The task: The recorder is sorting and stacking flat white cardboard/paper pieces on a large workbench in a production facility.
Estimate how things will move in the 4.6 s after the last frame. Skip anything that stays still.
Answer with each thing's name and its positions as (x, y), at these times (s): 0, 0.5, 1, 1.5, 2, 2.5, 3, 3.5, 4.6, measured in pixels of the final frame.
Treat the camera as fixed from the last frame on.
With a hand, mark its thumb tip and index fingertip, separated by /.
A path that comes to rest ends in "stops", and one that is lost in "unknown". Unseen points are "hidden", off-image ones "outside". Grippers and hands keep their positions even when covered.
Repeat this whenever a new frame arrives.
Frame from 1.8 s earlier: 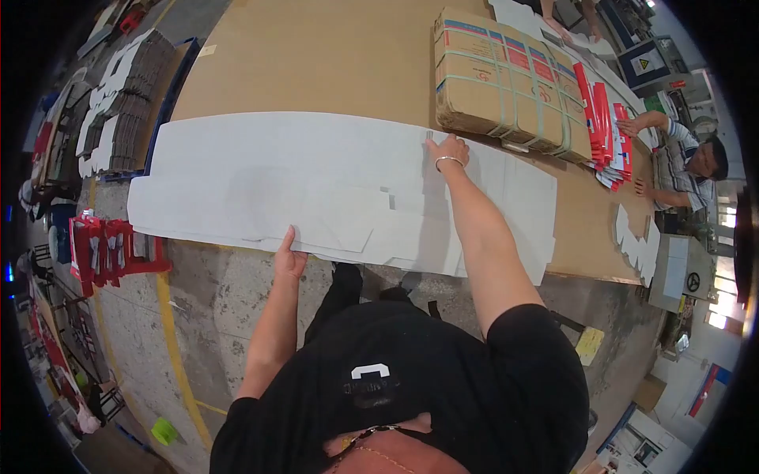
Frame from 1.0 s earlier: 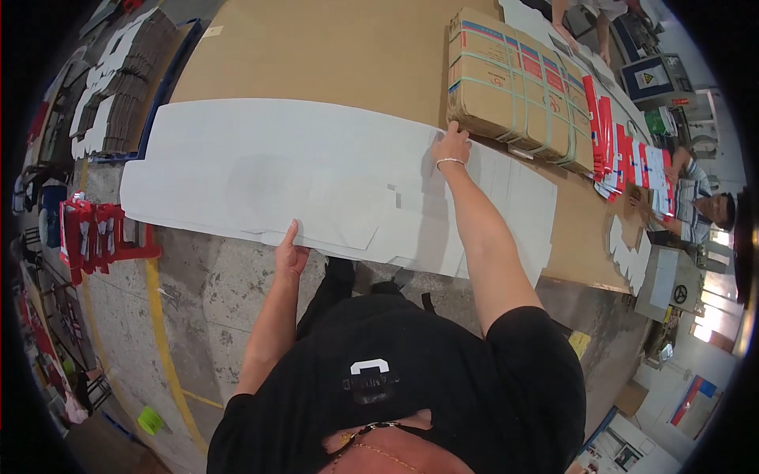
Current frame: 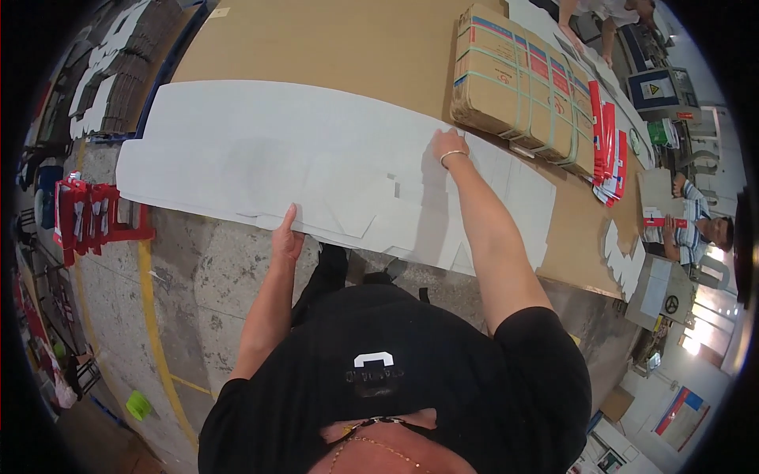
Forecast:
stack of white die-cut cardboard blanks with red printed undersides: (353, 201) (374, 210) (373, 205) (378, 199) (391, 213) (338, 207) (325, 202) (322, 204) (328, 207)
left hand: (293, 207)/(292, 199) (327, 205)/(309, 184) (288, 196)/(282, 189) (298, 205)/(295, 188) (344, 206)/(345, 176) (260, 207)/(270, 193) (269, 187)/(269, 185) (272, 187)/(268, 184) (246, 211)/(272, 192)
right hand: (440, 141)/(442, 134) (413, 249)/(420, 211) (420, 249)/(425, 212) (428, 251)/(433, 214) (433, 253)/(435, 217) (379, 189)/(381, 162) (272, 142)/(279, 133) (269, 149)/(273, 139) (271, 150)/(277, 141)

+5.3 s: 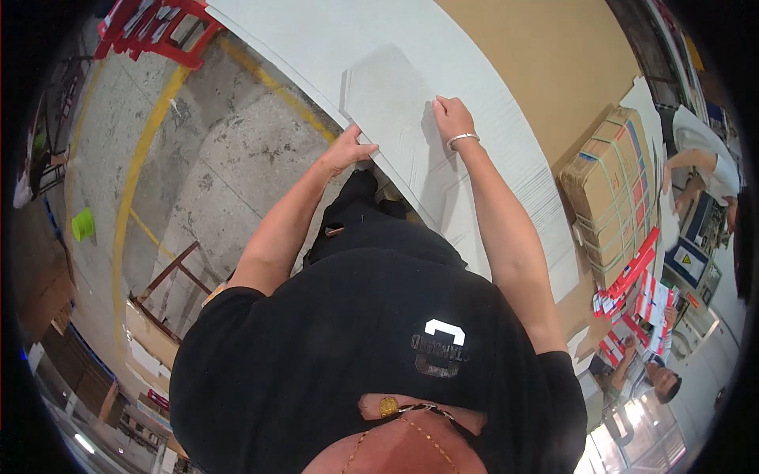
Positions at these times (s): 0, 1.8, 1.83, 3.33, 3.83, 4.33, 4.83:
stack of white die-cut cardboard blanks with red printed undersides: (425, 166) (459, 202) (462, 205) (473, 211) (475, 215) (467, 209) (460, 203)
left hand: (378, 146)/(376, 126) (412, 149)/(417, 127) (422, 158)/(434, 134) (442, 161)/(459, 139) (437, 166)/(468, 138) (413, 139)/(421, 111) (394, 123)/(396, 112)
right hand: (433, 103)/(437, 99) (471, 258)/(501, 245) (471, 259)/(501, 247) (476, 266)/(506, 255) stops

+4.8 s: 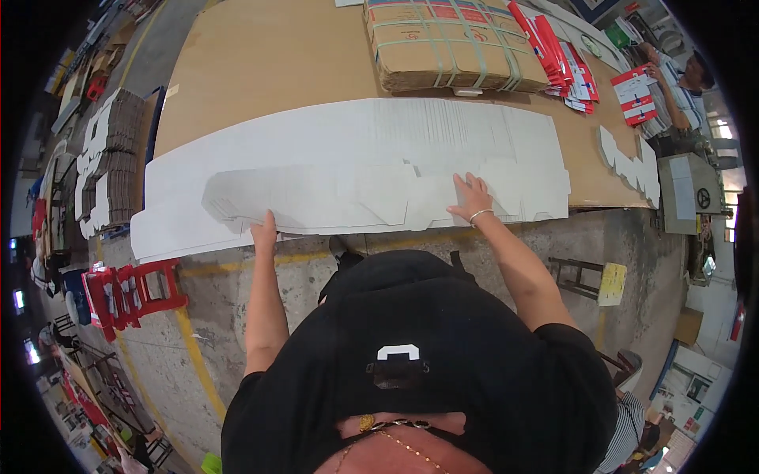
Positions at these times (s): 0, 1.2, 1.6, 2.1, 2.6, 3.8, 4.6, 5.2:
stack of white die-cut cardboard blanks with red printed undersides: (362, 196) (363, 195) (380, 188) (378, 191) (374, 192) (302, 202) stops
left hand: (266, 210)/(263, 203) (268, 205)/(262, 200) (306, 198)/(308, 156) (288, 199)/(280, 167) (269, 204)/(259, 182) (250, 230)/(257, 229) (255, 232)/(252, 232) (248, 235)/(253, 239)

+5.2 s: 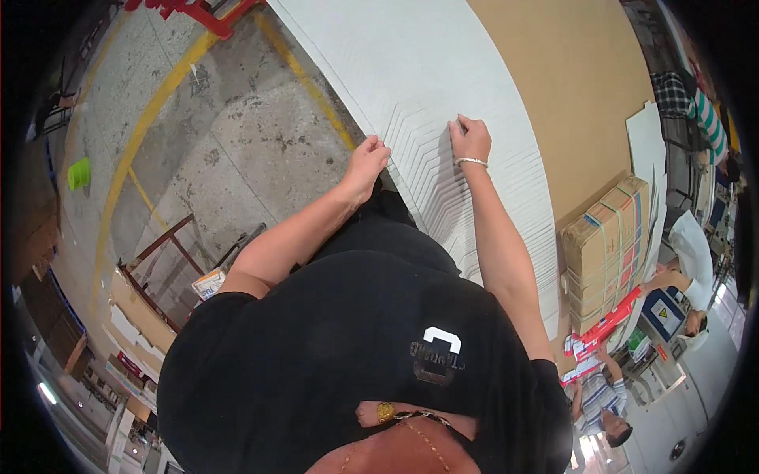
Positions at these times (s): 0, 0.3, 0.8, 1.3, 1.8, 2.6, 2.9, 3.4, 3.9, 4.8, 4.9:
stack of white die-cut cardboard blanks with red printed undersides: (446, 204) (448, 205) (448, 216) (451, 228) (449, 229) (456, 246) (457, 243) (458, 241) (458, 239) (463, 251) (465, 253)
left hand: (391, 149)/(378, 139) (386, 154)/(378, 144) (408, 182)/(406, 177) (413, 182)/(422, 148) (412, 180)/(420, 146) (415, 201)/(437, 185) (411, 198)/(435, 180) (408, 202)/(433, 176) (409, 202)/(433, 176) (424, 203)/(445, 185) (428, 205)/(444, 187)
right hand: (450, 123)/(459, 117) (470, 128)/(472, 126) (466, 151)/(471, 147) (469, 169)/(474, 175) (469, 164)/(473, 171) (477, 201)/(487, 209) (475, 197)/(486, 207) (472, 189)/(485, 199) (470, 189)/(485, 199) (478, 203)/(485, 211) (482, 204)/(487, 209)

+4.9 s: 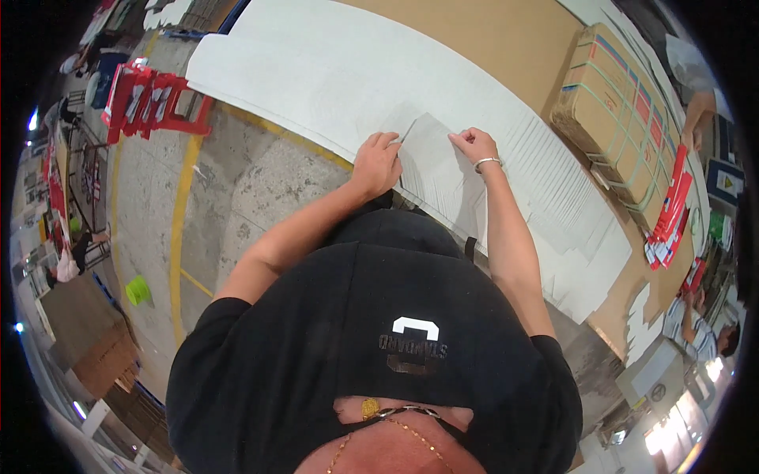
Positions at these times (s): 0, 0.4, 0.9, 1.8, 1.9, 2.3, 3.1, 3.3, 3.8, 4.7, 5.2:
stack of white die-cut cardboard blanks with red printed undersides: (463, 192) (471, 198) (477, 207) (501, 219) (499, 212) (538, 246) (537, 244) (518, 230) (537, 242) (518, 226) (528, 232)
left hand: (394, 164)/(398, 140) (415, 172)/(420, 169) (423, 181)/(431, 180) (466, 221)/(465, 203) (464, 212)/(460, 196) (517, 240)/(519, 220) (518, 238)/(524, 222) (470, 208)/(465, 190) (499, 228)/(504, 203) (464, 195)/(460, 182) (485, 214)/(487, 189)
right hand: (451, 137)/(463, 141) (478, 159)/(482, 156) (499, 167)/(502, 160) (546, 267)/(568, 255) stops

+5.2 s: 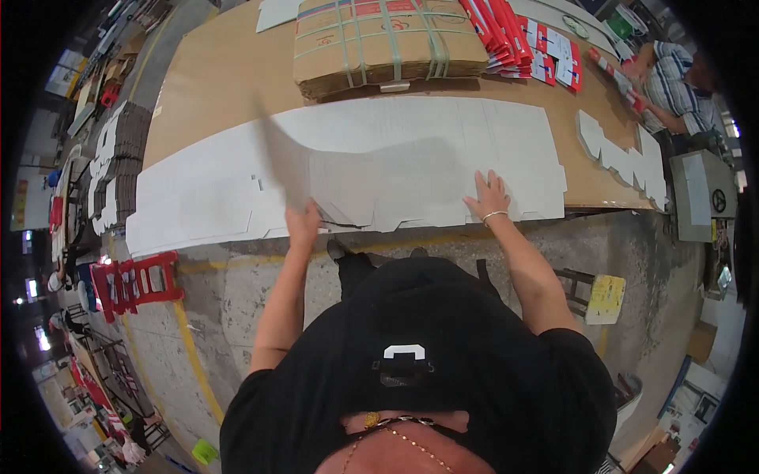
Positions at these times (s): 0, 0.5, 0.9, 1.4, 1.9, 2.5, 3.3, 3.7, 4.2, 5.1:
stack of white die-cut cardboard blanks with red printed undersides: (374, 187) (383, 184) (374, 192) (374, 187) (394, 183) (391, 184) (382, 186) (390, 190) (378, 192) (335, 196)
left hand: (309, 206)/(294, 188) (308, 191)/(294, 171) (294, 208)/(291, 204) (297, 199)/(286, 184) (309, 187)/(298, 163) (307, 193)/(299, 167) (300, 194)/(284, 172) (297, 201)/(283, 175) (286, 204)/(275, 191) (259, 222)/(264, 216)

